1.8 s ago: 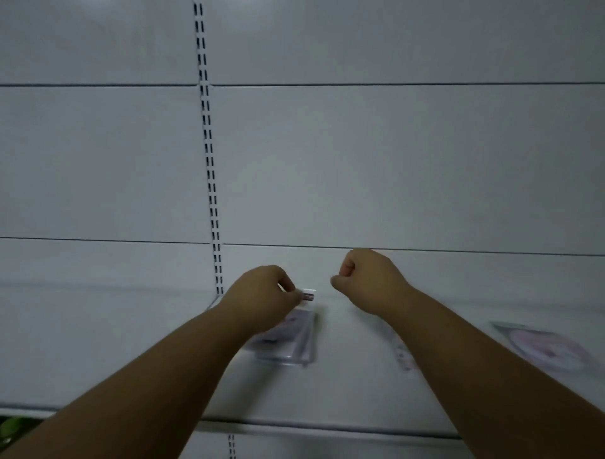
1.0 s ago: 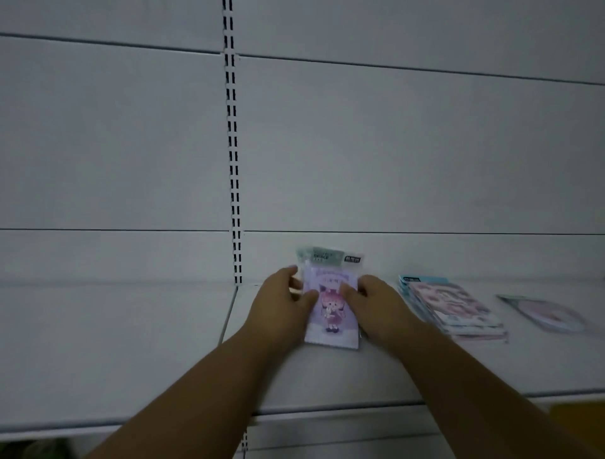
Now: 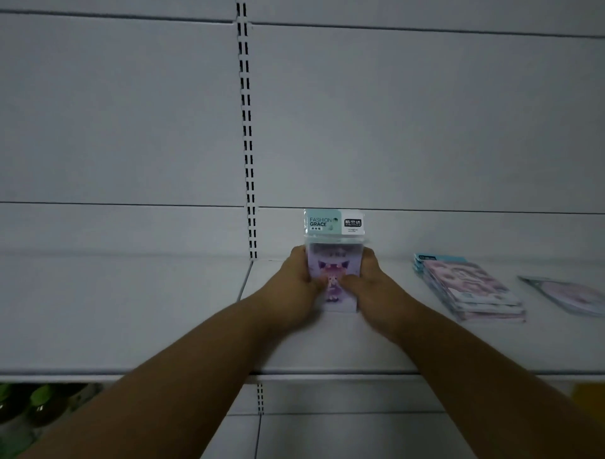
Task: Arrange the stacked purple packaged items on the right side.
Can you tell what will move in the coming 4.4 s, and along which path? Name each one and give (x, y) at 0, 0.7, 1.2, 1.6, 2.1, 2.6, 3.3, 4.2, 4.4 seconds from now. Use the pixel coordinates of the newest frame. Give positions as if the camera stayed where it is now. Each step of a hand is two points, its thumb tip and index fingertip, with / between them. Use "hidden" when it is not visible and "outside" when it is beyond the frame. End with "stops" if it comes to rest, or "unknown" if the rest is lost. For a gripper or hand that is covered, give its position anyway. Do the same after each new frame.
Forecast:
stack of purple cartoon packages: (335, 268) (332, 287) (333, 286) (332, 287) (332, 286) (331, 285) (332, 285) (325, 280) (325, 280)
left hand: (326, 272)/(325, 249) (321, 277)/(307, 292) (322, 300)/(300, 309) (321, 302)/(303, 303) (314, 299)/(300, 308) (314, 309)/(301, 311) (315, 292)/(296, 306) (375, 297)/(357, 299) (440, 297)/(423, 298)
right hand: (335, 269)/(340, 246) (339, 274)/(357, 294) (353, 304)/(373, 312) (356, 293)/(377, 312) (356, 306)/(371, 314) (355, 309)/(367, 314) (355, 295)/(371, 305) (419, 260)/(425, 260) (482, 255)/(487, 258)

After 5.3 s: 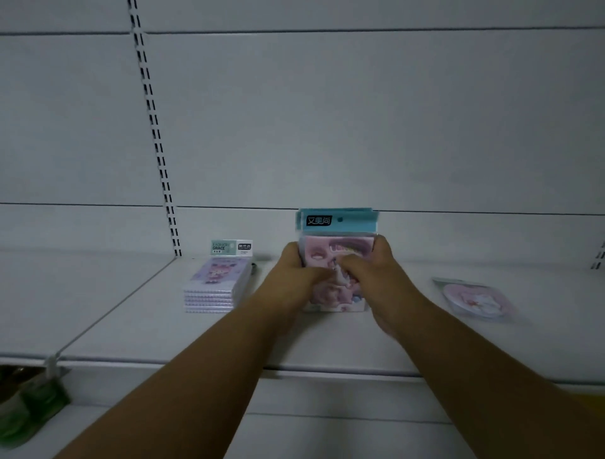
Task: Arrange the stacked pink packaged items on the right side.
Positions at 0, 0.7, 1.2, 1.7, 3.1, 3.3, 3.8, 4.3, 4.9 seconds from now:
stack of pink packages with blue headers: (337, 263) (338, 262) (336, 289) (335, 290) stops
left hand: (336, 267)/(324, 248) (323, 281)/(315, 262) (321, 282)/(310, 292) (308, 304)/(298, 302) (304, 304)/(290, 304) (299, 297)/(291, 303) (307, 311)/(291, 312) (306, 305)/(292, 310) (302, 296)/(287, 303)
right hand: (337, 255)/(346, 236) (344, 257)/(347, 254) (343, 273)/(364, 285) (355, 305)/(376, 316) (361, 310)/(377, 317) (364, 304)/(376, 313) (359, 317)/(376, 323) (362, 307)/(375, 316) (372, 297)/(385, 315)

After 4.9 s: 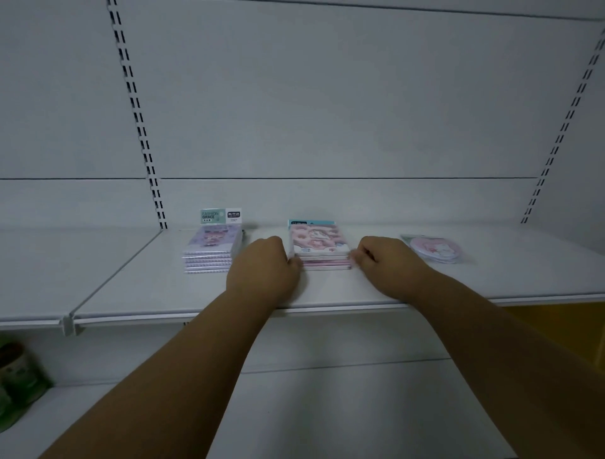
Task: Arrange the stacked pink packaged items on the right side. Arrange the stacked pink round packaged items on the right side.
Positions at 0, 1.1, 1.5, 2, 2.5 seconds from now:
left hand: (296, 252)/(281, 260) (423, 254)/(420, 250) (425, 255)/(419, 248) (422, 260)/(417, 254) (428, 259)/(422, 256)
right hand: (354, 248)/(365, 263) (458, 259)/(463, 254) (460, 249)/(464, 252) (457, 258)/(456, 260) (463, 262)/(471, 264)

